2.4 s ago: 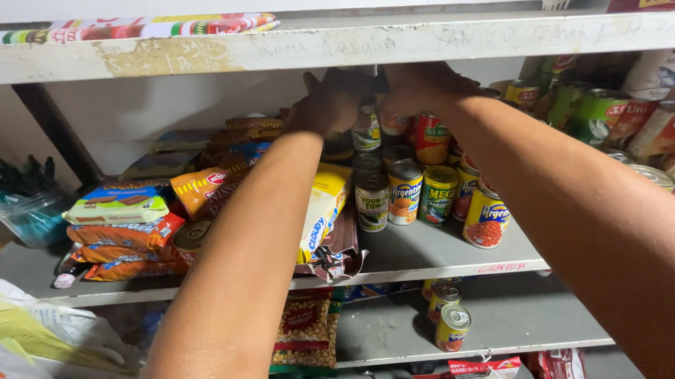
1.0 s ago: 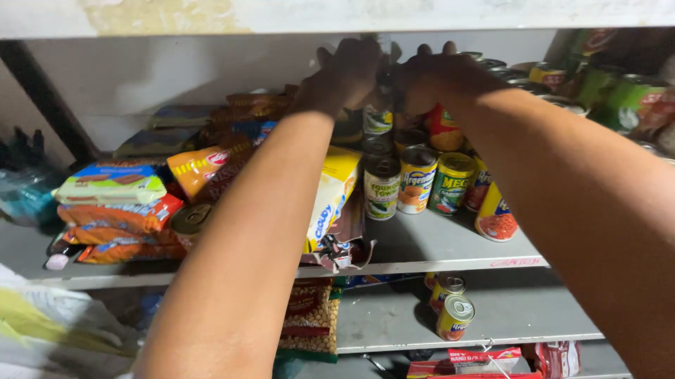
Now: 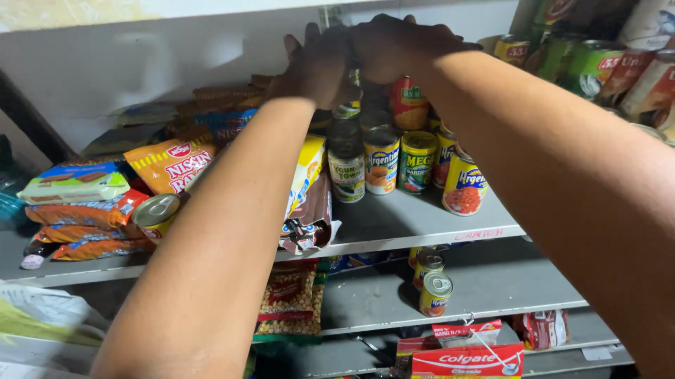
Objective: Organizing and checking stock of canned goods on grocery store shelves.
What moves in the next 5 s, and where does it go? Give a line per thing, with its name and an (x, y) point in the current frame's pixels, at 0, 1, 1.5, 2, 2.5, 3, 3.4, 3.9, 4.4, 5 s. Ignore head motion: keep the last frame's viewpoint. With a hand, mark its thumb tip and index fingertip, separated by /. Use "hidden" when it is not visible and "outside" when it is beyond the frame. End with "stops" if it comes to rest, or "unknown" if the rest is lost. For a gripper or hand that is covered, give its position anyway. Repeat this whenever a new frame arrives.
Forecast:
white and green Young's Town can: (335, 29) (348, 16) (348, 16) (348, 16) (348, 16) (348, 16) hidden hidden hidden hidden
left hand: (352, 97)/(347, 38) (393, 68)/(394, 50) (381, 75)/(397, 40) (380, 57)/(390, 31) (355, 78)/(357, 64) (421, 96)/(425, 94) outside unknown
right hand: (371, 75)/(361, 52) (362, 52)/(373, 28) (372, 46)/(382, 17) (363, 49)/(373, 34) (370, 58)/(354, 30) (494, 108)/(489, 58) outside unknown

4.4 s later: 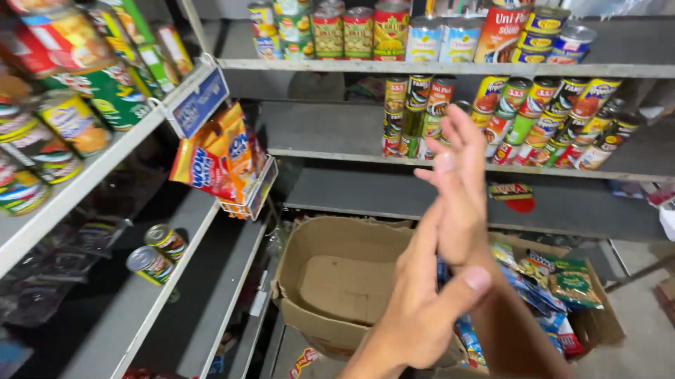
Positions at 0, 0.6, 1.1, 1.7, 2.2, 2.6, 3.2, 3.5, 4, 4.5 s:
yellow 555 Spanish sardines can: (395, 93) (395, 93) (391, 94) (387, 95) (375, 108) (342, 153) (239, 205) (138, 286) outside outside
black Family's sardines can: (393, 120) (393, 120) (391, 123) (388, 126) (374, 135) (351, 186) (235, 276) outside outside hidden
left hand: (479, 274)/(445, 195) (387, 154)/(380, 146) (398, 124)/(381, 99) (390, 130)/(386, 112) (383, 143)/(371, 124) (348, 182)/(343, 170) (207, 294)/(232, 247) outside outside unknown
right hand: (443, 161)/(457, 112) (395, 109)/(399, 92) (397, 87)/(398, 80) (387, 87)/(391, 88) (373, 113)/(379, 91) (342, 148)/(332, 137) (241, 171)/(196, 197) (127, 250)/(71, 279) outside outside

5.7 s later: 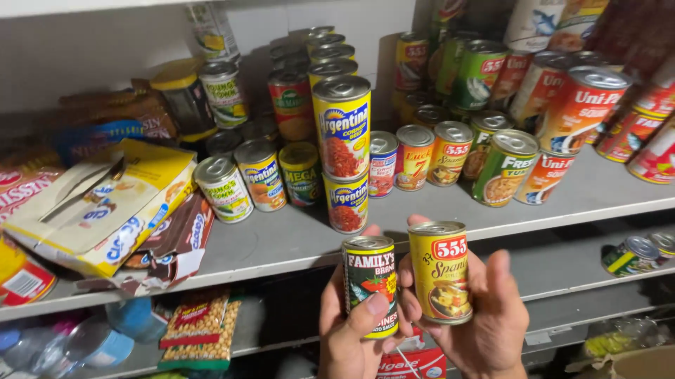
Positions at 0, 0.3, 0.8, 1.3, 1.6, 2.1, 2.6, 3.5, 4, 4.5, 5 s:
yellow 555 Spanish sardines can: (441, 272) (474, 201) (449, 100) (443, 79) (409, 72) (406, 80) (409, 81) (424, 70) hidden hidden hidden
black Family's sardines can: (371, 286) (398, 270) (417, 235) (423, 235) (436, 231) (436, 243) (427, 219) (421, 227) (422, 225) (422, 225) (424, 212)
yellow 555 Spanish sardines can: (449, 154) (449, 154) (449, 154) (449, 154) (449, 154) (449, 154) (449, 154) (444, 141) (446, 76) (429, 88) (431, 92)
left hand: (378, 300)/(372, 233) (422, 293)/(393, 217) (446, 249)/(412, 196) (458, 247)/(427, 202) (470, 245)/(439, 197) (470, 260)/(436, 207) (458, 228)/(431, 188) (447, 232)/(426, 201) (449, 230)/(425, 201) (449, 230)/(426, 201) (452, 216)/(430, 188)
right hand: (496, 249)/(414, 224) (449, 218)/(454, 190) (444, 111)/(458, 65) (442, 90)/(444, 39) (406, 78)/(408, 35) (419, 67)/(409, 49) (421, 61)/(412, 51) (463, 134)/(470, 121) (461, 33)/(463, 28) (440, 66)/(440, 50) (451, 78)/(441, 62)

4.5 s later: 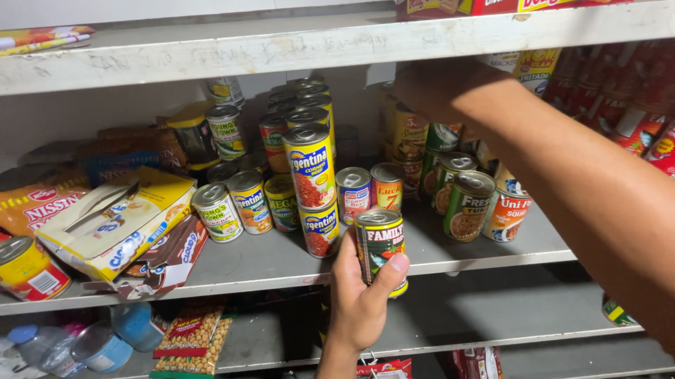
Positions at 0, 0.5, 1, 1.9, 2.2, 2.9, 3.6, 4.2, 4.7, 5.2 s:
black Family's sardines can: (382, 253) (385, 241) (431, 247) outside outside outside (624, 278) (620, 274) (642, 274) (642, 274)
left hand: (402, 258)/(390, 231) (405, 245)/(394, 220) (380, 232)/(444, 218) (674, 291)/(645, 264) outside outside/(654, 266) outside/(642, 270) outside/(643, 275) outside outside
right hand: (417, 113)/(417, 99) (421, 125)/(413, 110) (437, 240)/(415, 203) outside/(674, 256) outside outside (638, 274)/(617, 260) (639, 271)/(619, 267) outside outside

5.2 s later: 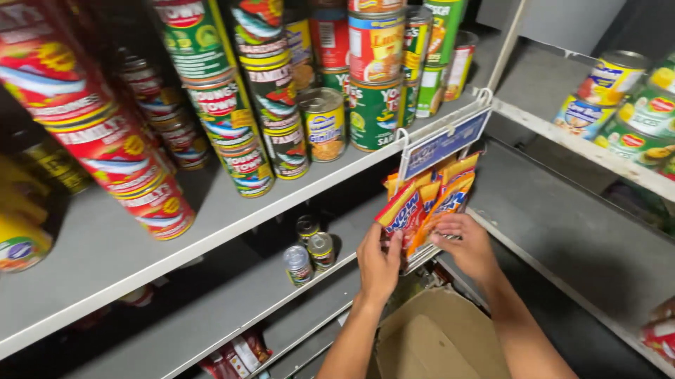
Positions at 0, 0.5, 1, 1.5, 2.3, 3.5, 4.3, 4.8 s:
red Wow Pasta packet: (401, 213) (413, 203) (426, 201) (438, 201) (428, 208) (429, 210) (421, 216) (425, 218)
orange Wow Pasta packet: (445, 207) (445, 214) (460, 206) (464, 209) (452, 225) (468, 192) (459, 198) (463, 196)
left hand: (399, 231)/(390, 231) (408, 228)/(406, 216) (410, 233)/(412, 223) (409, 246)/(400, 234) (395, 248)/(394, 249) (423, 232)/(411, 227) (406, 240)/(404, 237) (403, 254)/(405, 265)
right hand: (437, 237)/(451, 215) (434, 233)/(435, 224) (446, 220)/(443, 218) (452, 220)/(447, 218) (443, 231)/(438, 231) (460, 203)/(457, 200) (453, 213)/(448, 209) (457, 243)/(470, 234)

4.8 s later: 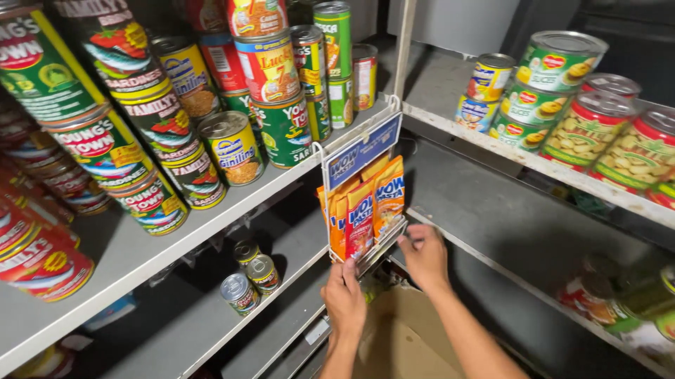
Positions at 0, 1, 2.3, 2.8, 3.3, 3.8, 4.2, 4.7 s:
orange Family's sardines can: hidden (615, 270) (610, 256) (572, 221) (454, 252) (242, 357) outside outside
red Family's sardines can: hidden (607, 290) (601, 277) (588, 271) (512, 259) (329, 299) (174, 358) outside
left hand: (349, 260)/(354, 270) (539, 290)/(540, 260) (608, 270)/(595, 245) (563, 205)/(551, 193) (411, 222)/(445, 209) (245, 332)/(235, 272) outside/(33, 351) outside
right hand: (400, 240)/(410, 230) (552, 304)/(582, 289) (592, 314)/(581, 266) (585, 293)/(599, 254) (537, 251)/(510, 222) (361, 246)/(304, 259) (199, 303)/(150, 306) outside

